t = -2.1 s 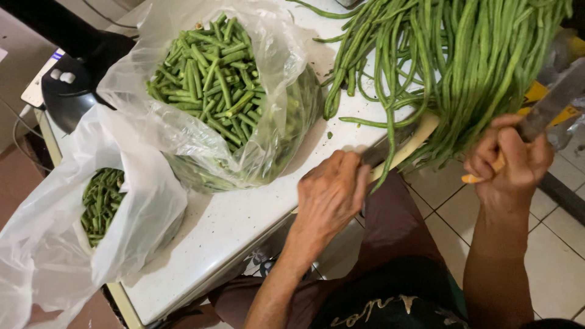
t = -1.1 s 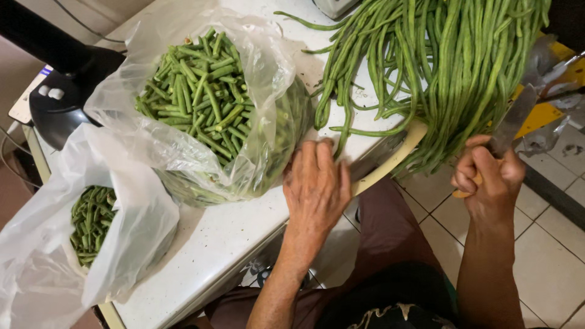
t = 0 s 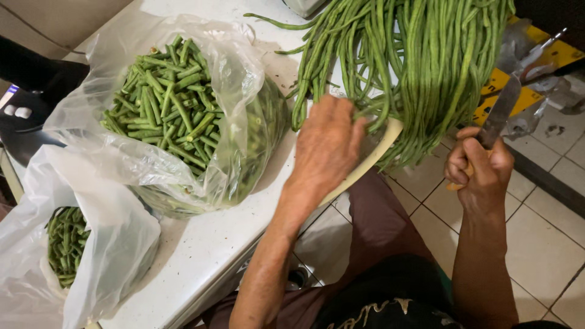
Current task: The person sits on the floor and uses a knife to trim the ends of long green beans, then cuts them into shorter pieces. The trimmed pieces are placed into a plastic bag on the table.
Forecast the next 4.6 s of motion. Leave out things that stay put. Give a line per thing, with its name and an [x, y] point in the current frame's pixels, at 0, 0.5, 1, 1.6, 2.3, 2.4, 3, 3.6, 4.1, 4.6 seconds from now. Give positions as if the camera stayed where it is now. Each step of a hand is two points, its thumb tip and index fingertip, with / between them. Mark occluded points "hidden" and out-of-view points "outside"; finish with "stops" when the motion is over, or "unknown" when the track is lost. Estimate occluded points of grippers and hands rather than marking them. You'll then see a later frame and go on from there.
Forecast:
knife with orange handle: [491, 130] [471, 125] [397, 91] [399, 85] [337, 141] [333, 137] [277, 273] outside [278, 250] [209, 285]
long green bean: [379, 119] [347, 123] [343, 139] [247, 202] [229, 236] [233, 245] [299, 227] [275, 284] [223, 328] outside
long green bean: [315, 152] [322, 140] stops
left hand: [364, 121]/[351, 115] [317, 138]/[314, 141] [304, 170]/[299, 170] [102, 317]/[117, 303] outside outside [236, 313]/[234, 296] [243, 260]/[264, 253] [197, 281]/[223, 284] [211, 294]/[220, 290]
right hand: [473, 140]/[464, 139] [452, 139]/[447, 134] [395, 109]/[403, 81] [397, 100]/[405, 75] [346, 155]/[341, 129] [343, 149]/[339, 132] [302, 248]/[286, 248] [304, 317]/[282, 325] [296, 256]/[263, 249] [224, 288]/[190, 267]

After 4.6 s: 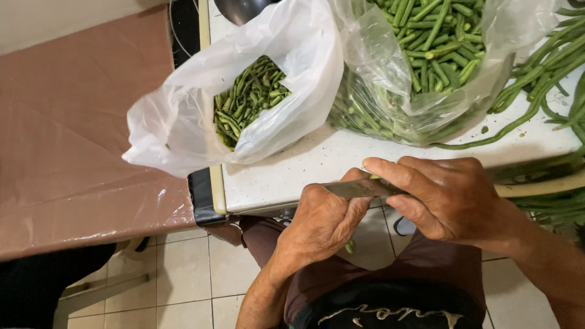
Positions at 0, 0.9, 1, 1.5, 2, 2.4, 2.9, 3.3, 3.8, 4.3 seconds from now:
knife with orange handle: [377, 187] [384, 154] [373, 159] [283, 96] [238, 32] outside outside outside outside outside
long green bean: [349, 243] [375, 188] [363, 191] [280, 247] [294, 239] [320, 214] [369, 156] [420, 123] [390, 139] [355, 117]
left hand: [369, 196]/[368, 199] [374, 186]/[365, 180] [364, 182]/[354, 176] [250, 218]/[267, 214] [275, 187]/[295, 193] [301, 147]/[323, 160] [388, 35]/[398, 80] [419, 58]/[428, 82] [399, 35]/[410, 68] [353, 9]/[370, 49]
right hand: [386, 198]/[371, 161] [409, 161]/[381, 179] [394, 169]/[378, 183] [305, 121]/[296, 102] [251, 52]/[224, 23] [256, 12]/[242, 15] [412, 27]/[400, 45] outside outside outside

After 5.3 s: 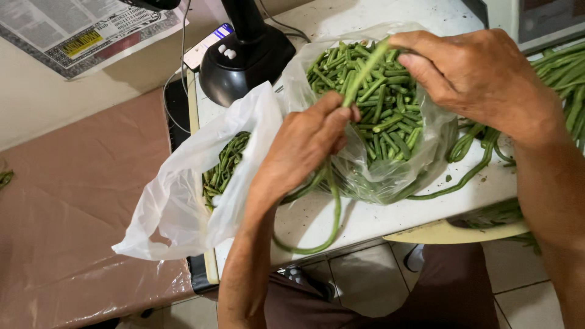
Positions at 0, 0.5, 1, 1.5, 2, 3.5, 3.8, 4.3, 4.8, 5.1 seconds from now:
knife with orange handle: [381, 83] [385, 87] [426, 54] hidden hidden [366, 127] [389, 59] [368, 108] [359, 123] [352, 130]
long green bean: [336, 201] [314, 215] [314, 205] [316, 203] [312, 203] [333, 216] [343, 219] [347, 207] [357, 206] [357, 210]
clear plastic bag of cut beans: [370, 108] [370, 108] [370, 108] [370, 108] [374, 102] [375, 93] stops
left hand: [345, 109]/[353, 119] [316, 121]/[310, 132] [313, 116]/[308, 128] [314, 117]/[309, 127] [315, 116]/[308, 127] [353, 135]/[365, 155] [367, 136]/[374, 160] [366, 134]/[372, 153] [346, 126]/[362, 144] [348, 136]/[361, 143]
right hand: [406, 61]/[396, 42] [416, 89]/[406, 80] [454, 67]/[448, 48] [427, 43]/[436, 32] [437, 21]/[461, 33] [380, 134]/[374, 107] [391, 65]/[388, 70] [375, 122]/[372, 115] [366, 139]/[343, 101] [368, 147]/[353, 106]

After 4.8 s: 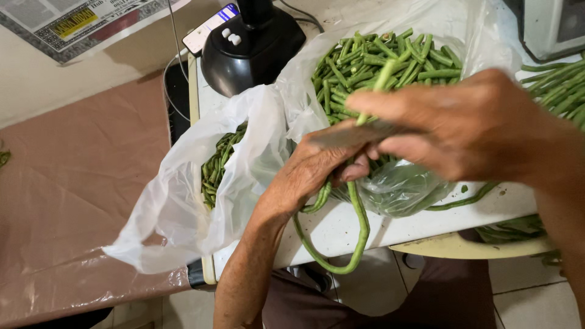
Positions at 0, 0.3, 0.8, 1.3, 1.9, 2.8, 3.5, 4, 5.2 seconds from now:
knife with orange handle: [370, 133] [361, 137] [408, 81] [423, 77] [363, 133] [419, 94] [368, 127] [370, 99] [438, 91]
long green bean: [363, 224] [362, 226] [365, 224] [373, 206] [357, 220] [373, 208] [351, 217] [359, 215] [358, 197]
left hand: [355, 135]/[371, 153] [357, 146]/[371, 152] [378, 140]/[381, 155] [375, 149]/[385, 164] [369, 140]/[373, 160] [379, 150]/[383, 154] [353, 136]/[370, 147] [371, 140]/[383, 148] [353, 136]/[370, 151]
right hand: [377, 150]/[353, 107] [377, 157]/[364, 111] [406, 104]/[390, 57] [408, 99]/[403, 94] [372, 146]/[368, 115] [396, 112]/[396, 117] [387, 143]/[370, 100] [385, 101]/[377, 93] [420, 110]/[408, 60]

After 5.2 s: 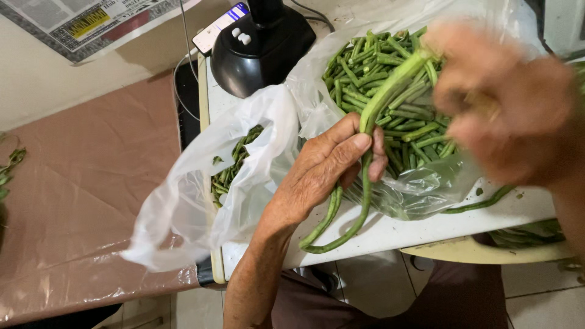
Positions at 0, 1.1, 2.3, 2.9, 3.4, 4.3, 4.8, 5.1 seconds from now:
knife with orange handle: [452, 91] [388, 125] [413, 73] [423, 113] [436, 91] [405, 67] [382, 131] [409, 115]
long green bean: [366, 201] [364, 207] [343, 204] [385, 181] [376, 141] [393, 145] [348, 206] [388, 156]
left hand: [361, 137]/[378, 153] [383, 150]/[396, 159] [376, 141]/[387, 155] [382, 164]/[403, 159] [371, 144]/[383, 163] [385, 148]/[388, 167] [382, 144]/[393, 163] [384, 181]/[392, 166]
right hand: [433, 111]/[420, 58] [395, 143]/[389, 129] [409, 98]/[395, 43] [409, 125]/[397, 104] [437, 105]/[418, 61] [405, 83]/[410, 76] [390, 145]/[385, 132] [411, 129]/[407, 118]

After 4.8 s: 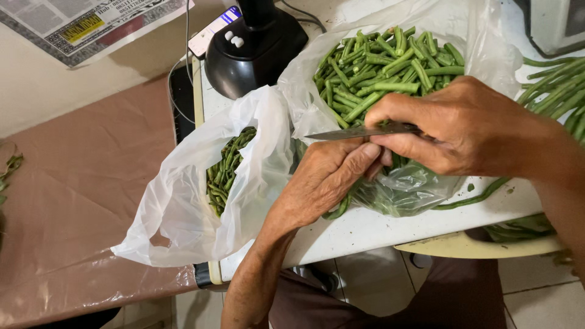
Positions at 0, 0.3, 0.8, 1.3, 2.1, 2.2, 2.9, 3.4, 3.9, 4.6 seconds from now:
knife with orange handle: [375, 131] [401, 114] [416, 118] [384, 147] [410, 103] [374, 129] [366, 127] [405, 78] [419, 78] [380, 101]
long green bean: [343, 206] [381, 156] [371, 202] [370, 128] [374, 134] [372, 140] [378, 105] [378, 129] [379, 130] [384, 141]
left hand: [374, 144]/[387, 162] [377, 180]/[386, 165] [359, 193]/[386, 166] [365, 148]/[376, 142] [371, 148]/[371, 142] [375, 147]/[373, 139] [359, 141]/[372, 140] [374, 147]/[376, 142] [370, 148]/[382, 152] [385, 152]/[395, 142]
right hand: [383, 145]/[378, 132] [403, 129]/[399, 118] [411, 143]/[401, 137] [393, 148]/[374, 109] [408, 121]/[385, 89] [386, 151]/[381, 125] [380, 147]/[363, 102] [419, 99]/[397, 55] [417, 99]/[415, 84] [380, 111]/[379, 100]

